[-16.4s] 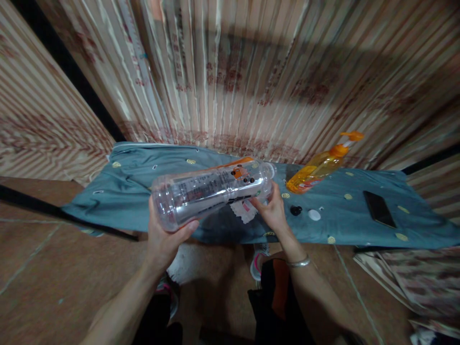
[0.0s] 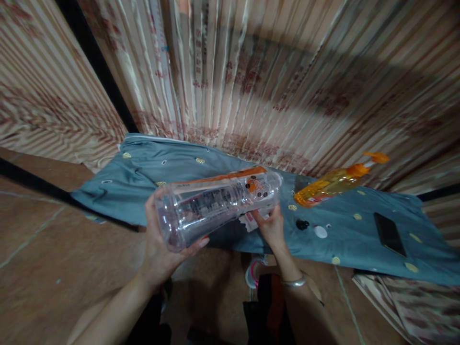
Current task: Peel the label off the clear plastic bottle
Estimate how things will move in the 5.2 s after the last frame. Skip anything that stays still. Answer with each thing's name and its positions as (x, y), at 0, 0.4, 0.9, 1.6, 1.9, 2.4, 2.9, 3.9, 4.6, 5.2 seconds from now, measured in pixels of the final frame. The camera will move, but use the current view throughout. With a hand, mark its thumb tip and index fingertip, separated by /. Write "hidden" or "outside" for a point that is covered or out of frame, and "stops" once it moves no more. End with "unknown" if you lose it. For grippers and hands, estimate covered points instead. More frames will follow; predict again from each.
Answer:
clear plastic bottle with orange label: (217, 205) (216, 202) (213, 202) (214, 195) (213, 197) (210, 199) (210, 199) (207, 203) stops
right hand: (252, 208)/(262, 201) (252, 207)/(263, 201) (250, 204)/(260, 197) (247, 204)/(257, 195) stops

